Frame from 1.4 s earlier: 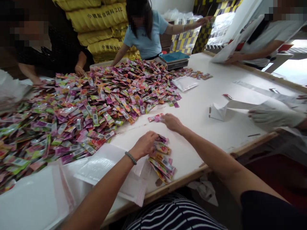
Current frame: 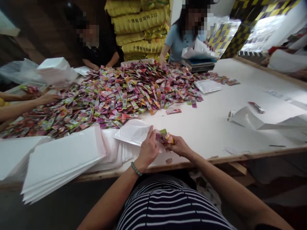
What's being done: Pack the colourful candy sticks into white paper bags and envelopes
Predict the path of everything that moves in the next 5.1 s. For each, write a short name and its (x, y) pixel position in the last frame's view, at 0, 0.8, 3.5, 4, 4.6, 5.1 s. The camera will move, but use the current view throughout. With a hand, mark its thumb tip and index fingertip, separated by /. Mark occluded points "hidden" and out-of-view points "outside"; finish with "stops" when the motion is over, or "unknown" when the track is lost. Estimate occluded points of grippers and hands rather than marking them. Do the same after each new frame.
white padded envelope: (135, 134) (141, 132) (184, 136) (177, 143) (164, 165) (167, 163)
left hand: (154, 144)/(156, 128) (162, 137)/(163, 121) (177, 160)/(178, 135) (175, 145)/(175, 141) (157, 139)/(158, 138) (160, 138)/(159, 130)

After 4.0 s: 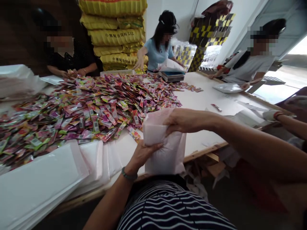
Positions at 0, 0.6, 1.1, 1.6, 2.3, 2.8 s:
white padded envelope: (164, 144) (155, 170) (158, 167) (156, 168) (154, 168) (154, 163)
left hand: (163, 147)/(162, 144) (146, 145)/(146, 144) (148, 144)/(146, 136) (143, 146)/(143, 141) (144, 147)/(141, 145) (130, 157)/(137, 151)
right hand: (165, 133)/(166, 135) (154, 140)/(158, 140) (149, 137)/(145, 136) (193, 135)/(194, 139) (154, 144)/(156, 144) (163, 147)/(156, 147)

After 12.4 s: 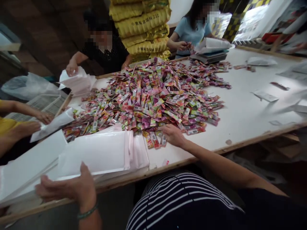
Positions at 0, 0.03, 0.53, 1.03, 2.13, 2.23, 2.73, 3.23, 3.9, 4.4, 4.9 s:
stack of white padded envelopes: (94, 155) (103, 150) stops
left hand: (85, 161)/(47, 170) (92, 158)/(61, 164) (159, 129)/(150, 126) unknown
right hand: (162, 134)/(156, 130) (164, 135)/(157, 131) (168, 137)/(170, 134) (176, 130)/(175, 132) (171, 133)/(170, 134) (172, 132)/(170, 133) (166, 142)/(163, 141) (171, 132)/(169, 133) (196, 130)/(192, 131) (174, 142)/(170, 145) (170, 140)/(168, 136)

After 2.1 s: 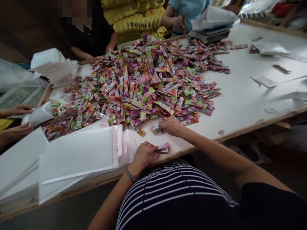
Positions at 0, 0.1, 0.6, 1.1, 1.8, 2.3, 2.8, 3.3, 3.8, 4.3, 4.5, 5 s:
bunch of colourful candy sticks: (162, 149) (162, 148) (161, 147) (158, 146) (164, 149) (158, 148) (158, 148) (156, 143) (161, 141) (162, 143) (161, 144) (158, 144)
left hand: (155, 150)/(159, 148) (155, 152)/(160, 149) (155, 152)/(156, 146) (152, 144)/(156, 137) (162, 153)/(162, 148) (138, 133)/(139, 131) (133, 140)/(135, 132) (146, 140)/(148, 135) (152, 148)/(157, 145) (151, 141)/(153, 141) (154, 141)/(151, 136) (148, 142)/(148, 141)
right hand: (162, 126)/(161, 128) (163, 125)/(161, 126) (157, 136)/(154, 135) (162, 125)/(161, 126) (188, 122)/(184, 123) (165, 136)/(160, 139) (161, 133)/(159, 129) (158, 136)/(159, 135) (165, 127)/(164, 129) (176, 130)/(173, 133) (172, 146)/(170, 147) (164, 148)/(161, 148)

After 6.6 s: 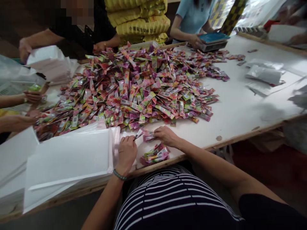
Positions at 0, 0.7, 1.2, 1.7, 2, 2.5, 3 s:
bunch of colourful candy sticks: (155, 155) (160, 150) (157, 153) (152, 157) (149, 154) (153, 151) (159, 137)
white padded envelope: hidden hidden hidden hidden (117, 150) (115, 149) (126, 132)
left hand: (135, 141)/(137, 139) (155, 154)/(156, 150) (153, 164)/(154, 148) (137, 153)/(136, 147) (99, 160)/(100, 157) (100, 152)/(99, 142) (149, 144)/(152, 139)

